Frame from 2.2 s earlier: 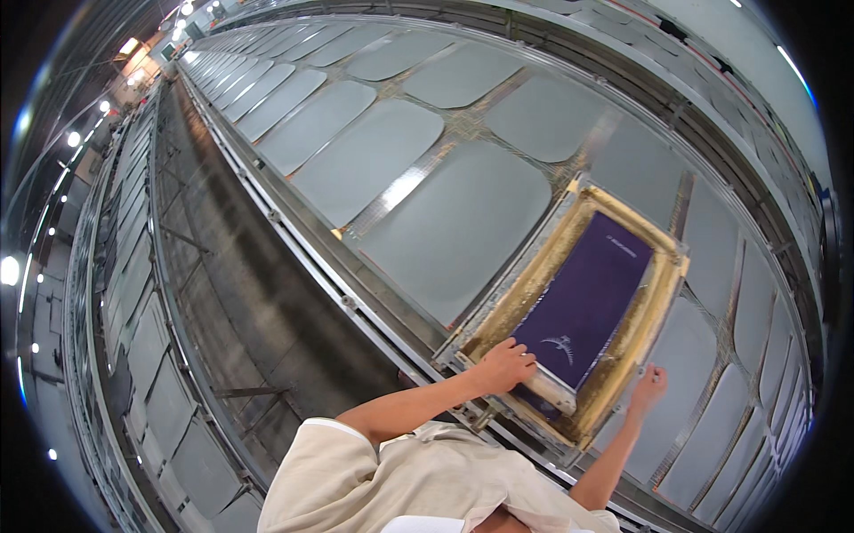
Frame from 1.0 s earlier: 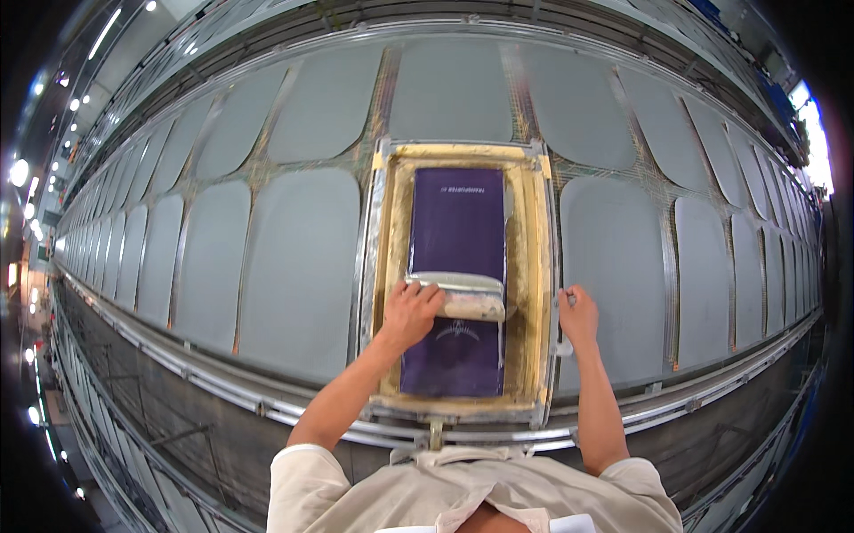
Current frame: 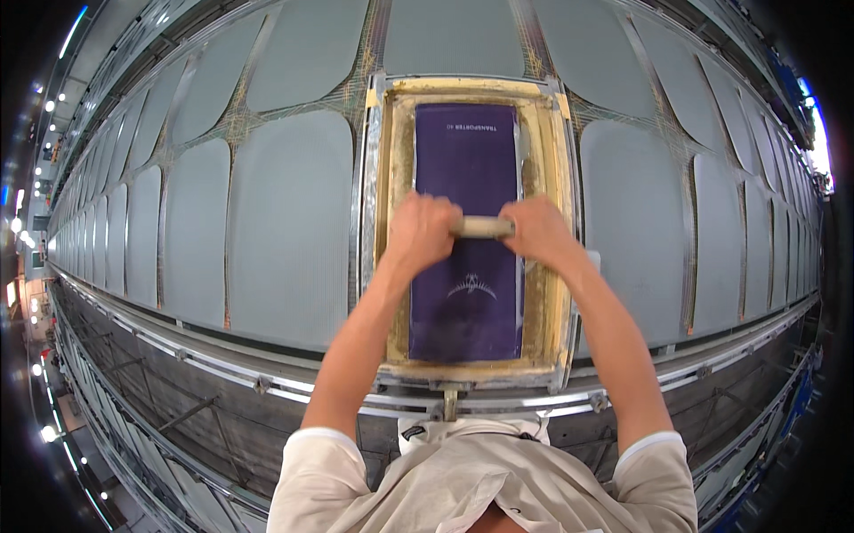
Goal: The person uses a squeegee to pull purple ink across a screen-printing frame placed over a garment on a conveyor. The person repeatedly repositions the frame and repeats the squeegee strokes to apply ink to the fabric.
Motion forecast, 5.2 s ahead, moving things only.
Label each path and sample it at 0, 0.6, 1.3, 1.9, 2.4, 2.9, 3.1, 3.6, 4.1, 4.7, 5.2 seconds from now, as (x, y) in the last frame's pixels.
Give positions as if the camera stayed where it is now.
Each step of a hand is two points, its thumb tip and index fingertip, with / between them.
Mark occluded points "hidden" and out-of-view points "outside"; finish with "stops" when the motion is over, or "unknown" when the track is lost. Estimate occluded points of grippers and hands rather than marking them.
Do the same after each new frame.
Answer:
screen-printing frame with purple mesh: (467, 229) (467, 229) (467, 229) (467, 229) (478, 217) (328, 207) (322, 210) (330, 223) (320, 229) stops
wooden-handled squeegee: (478, 227) (477, 174) (479, 163) (477, 327) (479, 336) (313, 332) (303, 353) (301, 270) (313, 110) (312, 269) (309, 207)
left hand: (445, 229)/(449, 225) (447, 181)/(449, 173) (456, 174)/(452, 164) (449, 337)/(454, 322) (449, 345)/(455, 333) (290, 343)/(293, 331) (280, 363)/(287, 352) (276, 275)/(283, 266) (300, 124)/(296, 114) (288, 272)/(292, 264) (285, 214)/(286, 208)
right hand: (503, 240)/(506, 225) (507, 193)/(509, 176) (503, 180)/(507, 166) (545, 261)/(561, 238) (596, 234)/(600, 235) (432, 226)/(441, 225) (413, 232)/(423, 235) (416, 247)/(425, 244) (325, 119)/(334, 94) (339, 280)/(336, 265) (338, 216)/(336, 201)

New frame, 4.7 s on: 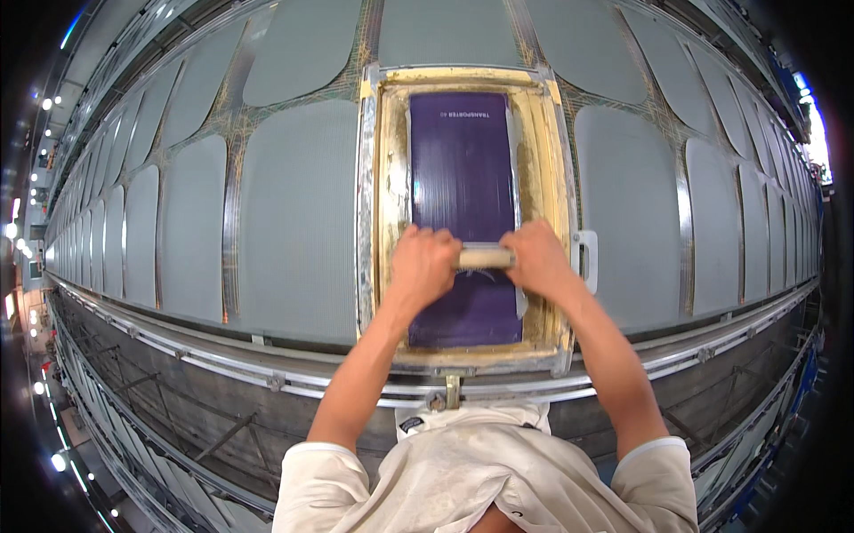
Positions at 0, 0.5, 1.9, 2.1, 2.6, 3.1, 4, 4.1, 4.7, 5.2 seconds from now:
screen-printing frame with purple mesh: (464, 216) (464, 216) (464, 211) (460, 209) (468, 199) (455, 212) stops
wooden-handled squeegee: (478, 257) (475, 189) (478, 304) (474, 306) (484, 301) (465, 361) (468, 83) (466, 84) (481, 302) (473, 140)
left hand: (447, 262)/(455, 252) (445, 195)/(447, 188) (446, 311)/(456, 295) (444, 316)/(457, 300) (450, 309)/(462, 295) (445, 368)/(452, 353) (448, 97)/(447, 82) (449, 96)/(446, 82) (451, 305)/(460, 297) (449, 146)/(446, 139)
right hand: (508, 267)/(506, 251) (507, 200)/(505, 185) (579, 212)/(591, 208) (574, 212)/(579, 214) (581, 206)/(583, 208) (572, 221)/(573, 225) (488, 98)/(493, 83) (486, 99)/(492, 88) (506, 309)/(503, 292) (496, 155)/(498, 139)

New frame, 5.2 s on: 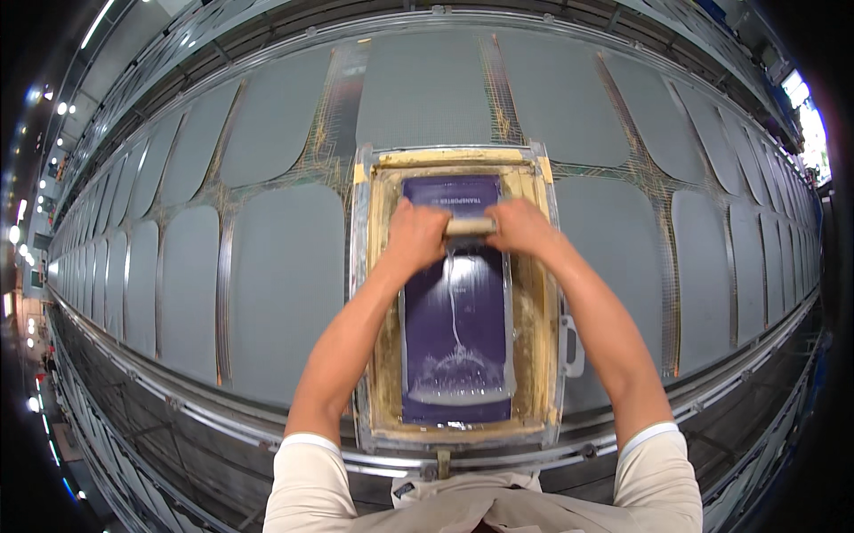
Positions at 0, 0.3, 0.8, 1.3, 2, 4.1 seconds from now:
wooden-handled squeegee: (466, 228) (463, 166) (472, 289) (474, 394) (474, 396) (463, 313)
left hand: (443, 235)/(440, 230) (449, 179)/(444, 167) (451, 296)/(451, 292) (448, 400)/(452, 388) (444, 407)/(451, 392) (436, 316)/(444, 307)
right hand: (489, 241)/(491, 224) (485, 185)/(490, 171) (496, 299)/(495, 285) (568, 299)/(581, 297) (579, 289)/(580, 295) (489, 316)/(488, 306)

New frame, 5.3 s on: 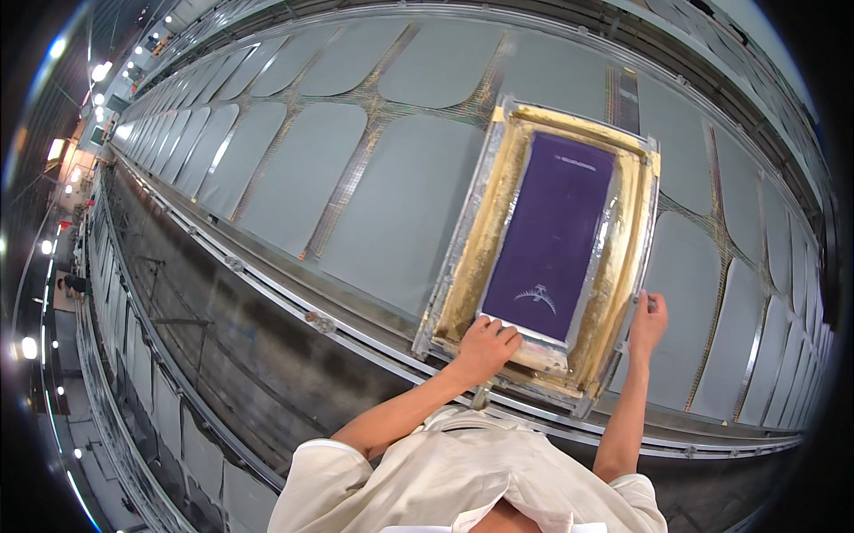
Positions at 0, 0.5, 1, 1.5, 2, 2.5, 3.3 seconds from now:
wooden-handled squeegee: (527, 350) (507, 352) (533, 285) (569, 147) (502, 325) (473, 317) (483, 314)
left hand: (500, 347)/(514, 337) (478, 365)/(503, 352) (507, 281)/(524, 274) (553, 151)/(556, 136) (479, 317)/(498, 307) (463, 318)/(476, 307) (463, 322)/(479, 305)
right hand: (641, 293)/(640, 300) (629, 284)/(628, 290) (620, 291)/(622, 295) (657, 440)/(668, 439) (655, 441)/(665, 439) stops

